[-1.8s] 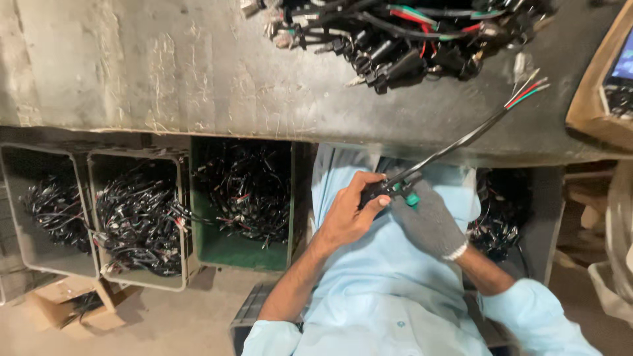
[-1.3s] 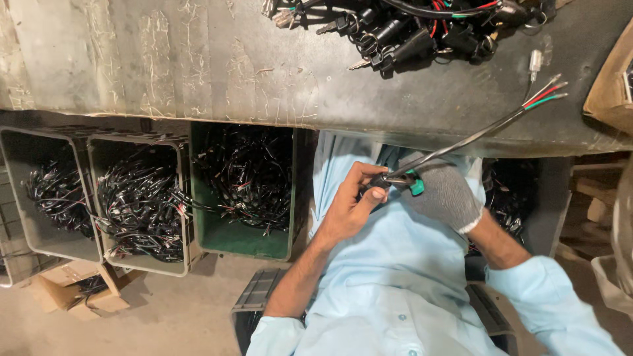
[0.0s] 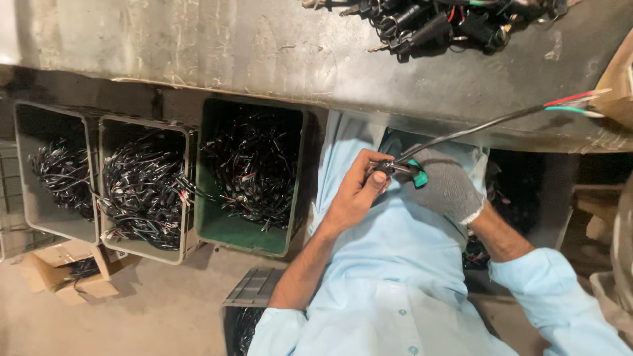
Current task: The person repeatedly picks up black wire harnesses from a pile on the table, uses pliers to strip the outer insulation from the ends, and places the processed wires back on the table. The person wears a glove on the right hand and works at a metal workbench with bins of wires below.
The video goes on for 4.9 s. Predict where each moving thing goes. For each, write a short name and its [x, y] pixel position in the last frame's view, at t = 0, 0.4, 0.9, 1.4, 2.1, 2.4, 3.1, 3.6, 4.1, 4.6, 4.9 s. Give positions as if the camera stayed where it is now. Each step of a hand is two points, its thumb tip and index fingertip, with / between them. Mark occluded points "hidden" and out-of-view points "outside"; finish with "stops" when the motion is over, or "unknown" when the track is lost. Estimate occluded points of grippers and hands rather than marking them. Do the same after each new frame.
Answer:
green-handled needle-nose pliers: [415, 173] [397, 171] [448, 73] [454, 74] [458, 78] [458, 78] [458, 78] [458, 78] [458, 78] [458, 78] [447, 167]
black wire harness with key switch: [477, 128] [426, 115] hidden hidden hidden hidden hidden hidden hidden hidden hidden
black wire harness with key switch: hidden hidden hidden hidden [421, 67] [397, 124] [435, 154] [507, 100] [474, 82] [465, 72] [461, 79]
left hand: [385, 175]/[387, 162] [373, 172]/[360, 158] [294, 142]/[279, 128] outside [367, 66]/[373, 27] [356, 95]/[322, 94] [414, 177]/[373, 102] [404, 158]/[406, 139] [398, 158]/[403, 142] [384, 132]/[395, 131] [394, 157]/[387, 134]
right hand: [408, 183]/[405, 164] [385, 190]/[390, 167] [431, 81]/[464, 39] [478, 44]/[513, 7] [449, 96]/[452, 75] [414, 153]/[415, 136] [462, 148]/[450, 144] [423, 151]/[433, 124] [408, 151]/[416, 138] [424, 143]/[463, 87] [414, 159]/[435, 143]

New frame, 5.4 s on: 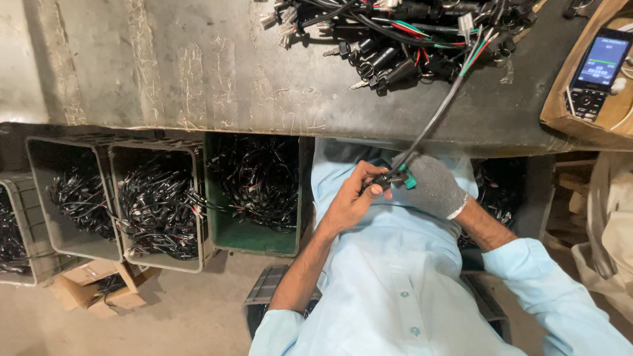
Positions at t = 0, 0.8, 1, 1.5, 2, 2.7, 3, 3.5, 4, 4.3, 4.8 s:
green-handled needle-nose pliers: [405, 177] [400, 180] [395, 175] [406, 178] [410, 153] [441, 95] [447, 100] stops
black wire harness with key switch: [435, 119] [436, 113] [433, 113] [439, 129] [296, 178] hidden hidden hidden hidden hidden hidden
black wire harness with key switch: hidden hidden hidden hidden hidden outside [408, 77] [412, 165] [404, 183] [361, 158] [471, 147]
left hand: [381, 186]/[382, 175] [380, 176]/[372, 157] [382, 173]/[370, 153] [379, 181]/[383, 167] [312, 173]/[294, 165] outside [380, 125]/[387, 113] [379, 180]/[368, 155] [385, 176]/[365, 170] [288, 152]/[272, 131] [397, 185]/[387, 166]
right hand: [402, 183]/[395, 163] [387, 189]/[403, 176] [388, 184]/[402, 170] [396, 188]/[398, 172] [402, 160]/[404, 142] [431, 109]/[453, 82] [413, 148]/[472, 99] [444, 177]/[439, 157] [405, 197]/[400, 175] [411, 192]/[406, 183] [412, 175]/[415, 165]

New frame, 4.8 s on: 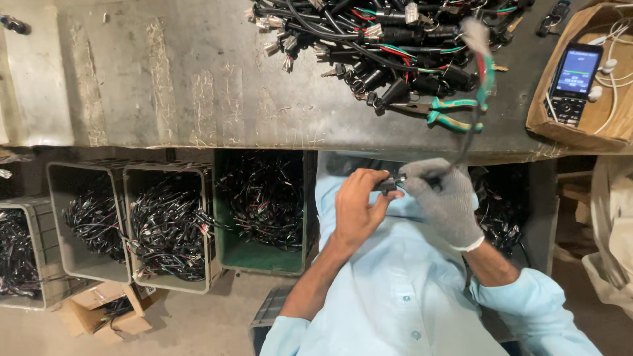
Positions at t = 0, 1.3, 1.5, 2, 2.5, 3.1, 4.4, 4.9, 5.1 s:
green-handled needle-nose pliers: [435, 112] [435, 112] [435, 112] [435, 112] [445, 174] [406, 192] [397, 185] [403, 188] [406, 186]
black wire harness with key switch: [463, 153] [474, 205] [477, 187] [440, 141] [435, 164] [436, 172] [429, 132] [451, 164] [449, 157]
left hand: [396, 192]/[385, 174] [398, 210]/[399, 188] [397, 200]/[400, 182] [364, 170]/[379, 165] [398, 203]/[387, 179] [395, 208]/[388, 188] [375, 181]/[368, 162] [377, 192]/[379, 178] [381, 192]/[375, 174]
right hand: [409, 183]/[412, 173] [403, 205]/[412, 179] [402, 203]/[408, 183] [408, 169]/[424, 150] [414, 173]/[408, 175] [404, 197]/[400, 176] [388, 194]/[396, 176] [397, 197]/[392, 183] [396, 194]/[397, 181]

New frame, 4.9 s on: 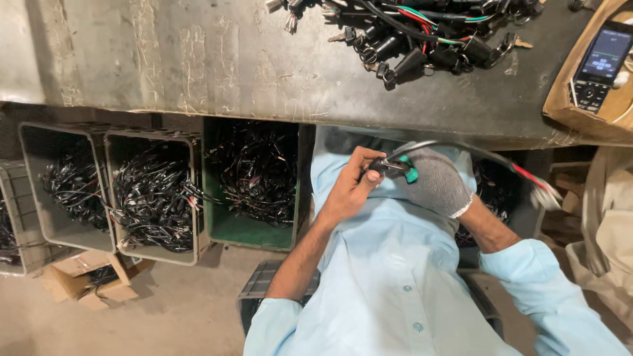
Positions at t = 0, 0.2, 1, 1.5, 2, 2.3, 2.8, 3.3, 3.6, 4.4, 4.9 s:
green-handled needle-nose pliers: [405, 169] [409, 167] [414, 163] [410, 147] [430, 98] [443, 98] stops
black wire harness with key switch: [460, 146] [459, 138] [450, 130] [263, 163] hidden hidden hidden hidden hidden hidden hidden
black wire harness with key switch: hidden hidden hidden hidden hidden outside [390, 155] [406, 168] [379, 129] [461, 144] [458, 135]
left hand: [379, 171]/[382, 157] [384, 172]/[378, 152] [392, 174]/[380, 150] [302, 168]/[289, 162] [303, 55]/[299, 31] outside [350, 159]/[345, 130] [374, 153]/[365, 148] [332, 148]/[329, 115] [393, 178]/[395, 162] [395, 179]/[401, 166]
right hand: [398, 178]/[393, 163] [398, 174]/[399, 161] [403, 175]/[406, 154] [391, 159]/[403, 137] [411, 109]/[433, 80] [455, 95]/[481, 64] [416, 164]/[413, 151] [407, 190]/[409, 149] [419, 154]/[412, 152] [399, 177]/[408, 162] [401, 181]/[410, 167]

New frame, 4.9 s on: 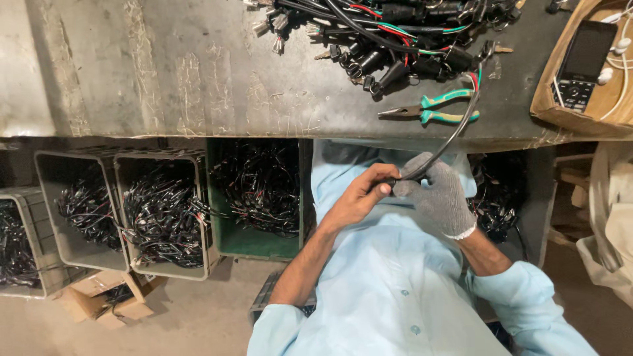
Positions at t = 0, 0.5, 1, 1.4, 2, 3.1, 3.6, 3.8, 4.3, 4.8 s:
green-handled needle-nose pliers: [427, 110] [432, 153] [397, 177] [403, 179] [398, 182] [398, 176] [385, 175] [408, 141] [427, 110] [428, 111]
black wire harness with key switch: [450, 140] [419, 118] [421, 139] [430, 151] [418, 121] [421, 144] [375, 141] [222, 200] hidden hidden
left hand: [391, 187]/[397, 173] [376, 174]/[376, 155] [376, 192]/[372, 176] [376, 196]/[376, 182] [378, 182]/[365, 163] [369, 177]/[374, 168] [352, 175]/[340, 164] [287, 186]/[271, 185] [356, 49]/[368, 23] [367, 156]/[368, 139]
right hand: [398, 188]/[406, 174] [406, 159]/[430, 138] [391, 188]/[385, 159] [397, 184]/[393, 167] [387, 194]/[400, 182] [389, 185]/[385, 171] [374, 188]/[378, 170] [395, 147]/[400, 128] [417, 120]/[438, 92] [445, 150]/[440, 134]

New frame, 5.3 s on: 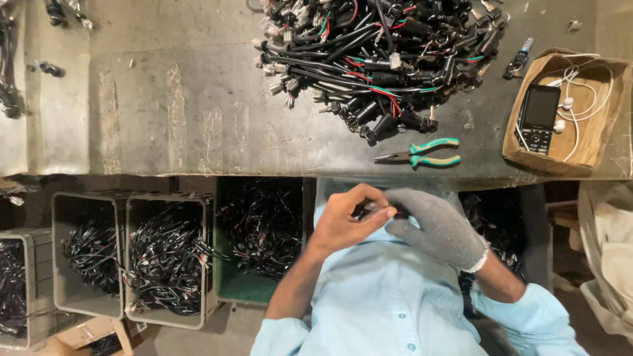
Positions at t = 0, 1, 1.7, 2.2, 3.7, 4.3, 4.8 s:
green-handled needle-nose pliers: [415, 155] [415, 155] [415, 155] [399, 211] [384, 212] [396, 213] [406, 169]
black wire harness with key switch: [396, 211] [455, 185] [429, 168] [417, 159] [418, 165] [423, 174] [235, 230]
left hand: [385, 214]/[374, 207] [387, 214]/[396, 202] [384, 206]/[388, 199] [380, 217]/[372, 203] [374, 210]/[362, 192] [385, 210]/[371, 193] [305, 215]/[272, 211]
right hand: [396, 227]/[391, 205] [391, 224]/[397, 209] [394, 207]/[399, 197] [390, 218]/[395, 205] [377, 223]/[386, 211] [390, 222]/[396, 209] [393, 182]/[404, 163]

